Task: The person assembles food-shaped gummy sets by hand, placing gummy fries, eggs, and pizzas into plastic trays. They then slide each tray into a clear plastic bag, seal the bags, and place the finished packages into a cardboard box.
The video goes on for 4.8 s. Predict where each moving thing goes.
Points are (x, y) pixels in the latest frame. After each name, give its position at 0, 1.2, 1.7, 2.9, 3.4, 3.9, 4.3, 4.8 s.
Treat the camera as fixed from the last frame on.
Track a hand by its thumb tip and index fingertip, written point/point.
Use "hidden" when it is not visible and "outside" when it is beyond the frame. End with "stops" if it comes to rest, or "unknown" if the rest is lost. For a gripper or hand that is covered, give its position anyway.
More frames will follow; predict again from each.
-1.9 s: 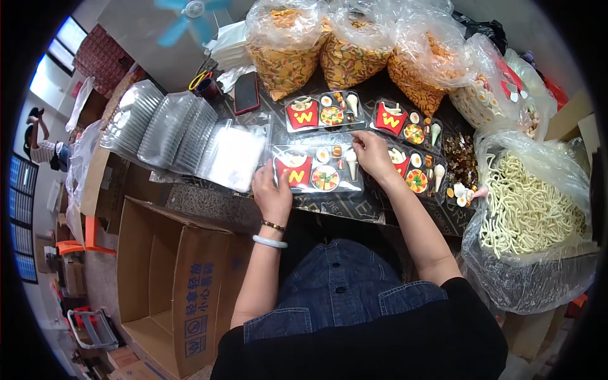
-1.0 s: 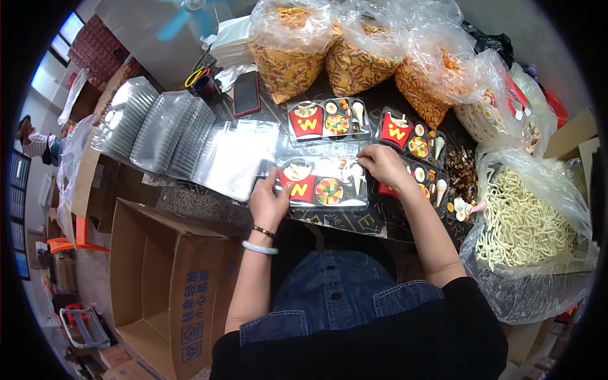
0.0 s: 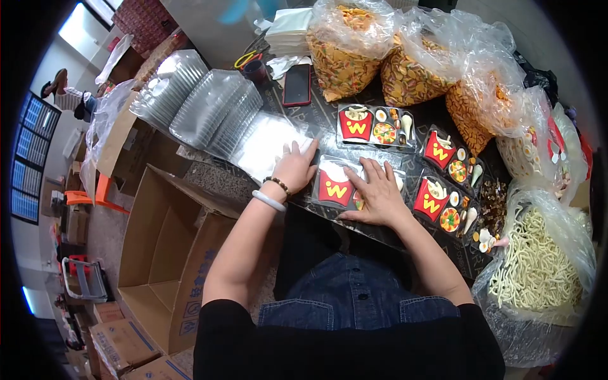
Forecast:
gummy set tray with red fries and pizza: (358, 187) (347, 184) (330, 163) (338, 251) (350, 226) (353, 226) (352, 228) (350, 233)
clear plastic tray lid: (358, 185) (346, 181) (330, 161) hidden hidden hidden hidden hidden
clear plastic bag: (275, 147) (278, 150) (274, 145) (339, 232) (348, 210) (356, 208) (352, 225) (350, 230)
left hand: (304, 164)/(312, 136) (276, 158)/(279, 145) (280, 176)/(302, 149) (295, 204)/(327, 149) (331, 161)/(337, 162) (327, 174)/(335, 172) (321, 190)/(323, 191) (327, 205)/(318, 193)
right hand: (343, 216)/(348, 167) (340, 207)/(333, 162) (314, 185)/(310, 144) (364, 189)/(370, 179) (371, 161)/(367, 151) (439, 126)/(432, 130) (387, 208)/(385, 203) (392, 220)/(391, 217)

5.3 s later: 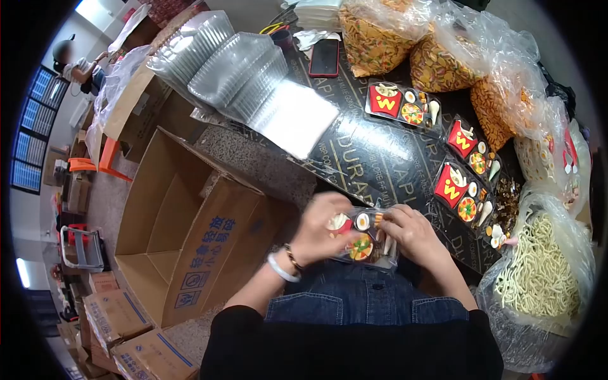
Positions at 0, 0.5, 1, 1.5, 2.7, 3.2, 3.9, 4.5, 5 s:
gummy set tray with red fries and pizza: (464, 197) (464, 197) (464, 197) (464, 197) (424, 182) (423, 180) (424, 180) (434, 183) (434, 183)
clear plastic tray lid: hidden hidden hidden hidden hidden (238, 68) (239, 68) (431, 178) (424, 181)
large open cardboard box: (190, 228) (192, 227) (191, 219) (203, 218) stops
left hand: (353, 231)/(350, 209) (216, 147)/(217, 145) (230, 143)/(231, 138) (232, 141)/(233, 138) (263, 98)/(253, 91) (234, 68)/(227, 75) (229, 79)/(230, 73) (418, 151)/(421, 143) (395, 156)/(389, 139)
right hand: (394, 232)/(384, 224) (408, 254)/(403, 228) (410, 236)/(410, 210) (421, 227)/(423, 200) (420, 191)/(440, 159) (437, 198)/(451, 174) (431, 204)/(443, 182) (459, 203)/(478, 166) (414, 214)/(424, 160)

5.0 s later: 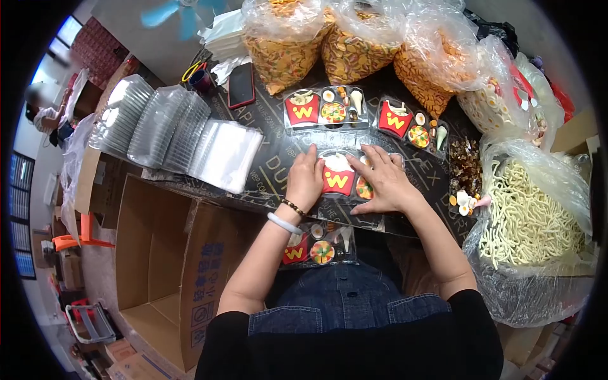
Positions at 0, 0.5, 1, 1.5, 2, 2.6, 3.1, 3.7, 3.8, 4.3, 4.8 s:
gummy set tray with red fries and pizza: (360, 180) (370, 180) (331, 176) (313, 172) (303, 168) (292, 169) (277, 172) (258, 157) (247, 157) (248, 164) (249, 167)
clear plastic tray lid: (360, 177) (372, 179) (333, 172) (319, 168) (310, 165) (301, 166) (287, 171) (266, 157) (255, 157) hidden hidden
clear plastic bag: hidden hidden (229, 152) (225, 147) (226, 153) (228, 154) (228, 156) (222, 151) (224, 151) (241, 159) (249, 165)
left hand: (323, 162)/(314, 147) (342, 166)/(331, 150) (250, 166)/(242, 158) (233, 160)/(232, 165) (232, 170)/(232, 149) (219, 159)/(221, 146) (218, 157)/(218, 139) (228, 178)/(237, 148) (237, 181)/(242, 149) (242, 181)/(252, 148) (254, 186)/(265, 155)
right hand: (359, 212)/(352, 156) (373, 209)/(368, 159) (328, 205)/(328, 155) (307, 200)/(311, 150) (301, 197)/(300, 148) (299, 197)/(288, 152) (286, 199)/(273, 155) (250, 184)/(246, 141) (244, 183)/(247, 138) (285, 170)/(286, 168) (277, 176)/(284, 173)

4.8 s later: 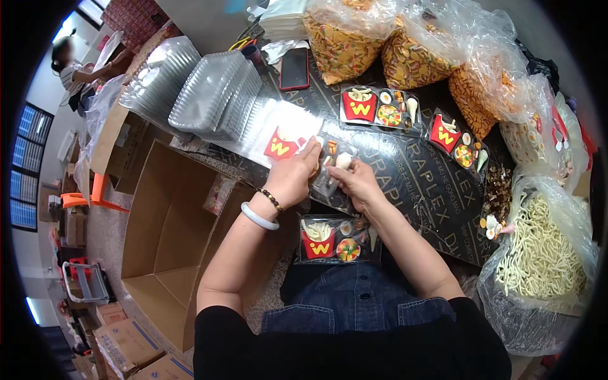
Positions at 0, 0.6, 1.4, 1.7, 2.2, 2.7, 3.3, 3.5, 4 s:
gummy set tray with red fries and pizza: (309, 155) (325, 175) (338, 223) (344, 217) (344, 220) (348, 221) (338, 230) (338, 236) (345, 248)
clear plastic bag: (302, 152) (326, 179) (339, 214) (345, 204) (344, 211) (349, 212) (338, 229) (340, 235) (346, 249)
left hand: (302, 175)/(319, 145) (301, 233)/(348, 213) (326, 174)/(330, 159) (320, 161)/(322, 158) (323, 166)/(329, 161) (323, 168)/(327, 160) (305, 190)/(308, 192) (327, 212)/(319, 200) (376, 286)/(379, 263)
right hand: (329, 168)/(335, 166) (340, 193)/(348, 152) (375, 167)/(374, 170) (382, 150)/(384, 149) (343, 152)/(338, 149) (395, 171)/(393, 164) (382, 206)/(379, 205) (388, 223)/(386, 223) (461, 314)/(455, 315)

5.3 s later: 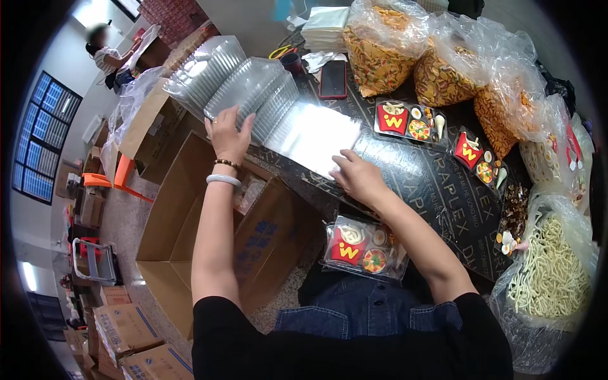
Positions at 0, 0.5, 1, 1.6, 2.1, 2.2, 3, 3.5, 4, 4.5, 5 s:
gummy set tray with red fries and pizza: (480, 161) (480, 161) (480, 161) (470, 172) (432, 203) stops
clear plastic tray lid: hidden (247, 94) (254, 92) (296, 92) (441, 203) (440, 203) (439, 198) (437, 199) (443, 197) (440, 202) (439, 202)
left hand: (252, 119)/(237, 106) (242, 102)/(236, 108) (239, 109)/(233, 100) (239, 116)/(239, 98) (421, 170)/(425, 165) (431, 174)/(434, 168) (419, 169)/(412, 155) (421, 163)/(409, 159) (416, 180)/(415, 178) (414, 191)/(412, 189) (422, 207)/(422, 203)
right hand: (338, 175)/(340, 164) (460, 352)/(458, 357) (460, 315)/(464, 320) (456, 187)/(477, 153) (487, 265)/(484, 253) (470, 300)/(465, 295) (431, 233)/(447, 181) (429, 225)/(448, 179) (443, 171)/(440, 161) (429, 187)/(428, 181) (427, 193)/(424, 188)

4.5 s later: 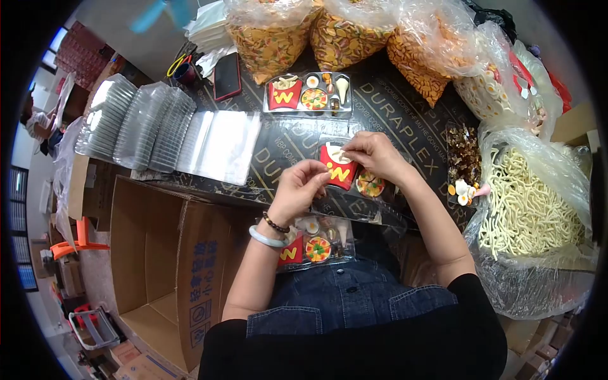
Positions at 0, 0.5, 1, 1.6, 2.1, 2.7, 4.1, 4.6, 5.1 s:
gummy set tray with red fries and pizza: (361, 172) (361, 172) (361, 172) (361, 172) (361, 172) (368, 168) (354, 167) (336, 165) (334, 165)
clear plastic tray lid: (363, 174) (363, 174) (366, 175) (367, 178) (367, 174) (371, 167) (350, 167) (331, 165) (328, 165)
left hand: (327, 172)/(326, 169) (344, 185)/(343, 180) (343, 180)/(343, 178) (327, 138)/(318, 127) (327, 139)/(323, 134) (331, 136)/(325, 135) (234, 159)/(234, 164) (231, 153)/(227, 157) (221, 163)/(218, 134)
right hand: (347, 160)/(344, 154) (346, 168)/(342, 163) (365, 150)/(352, 138) (436, 323)/(436, 325) (387, 224)/(403, 174) (401, 203)/(385, 141) (325, 198)/(321, 148) (305, 199)/(309, 148) (316, 201)/(306, 154)

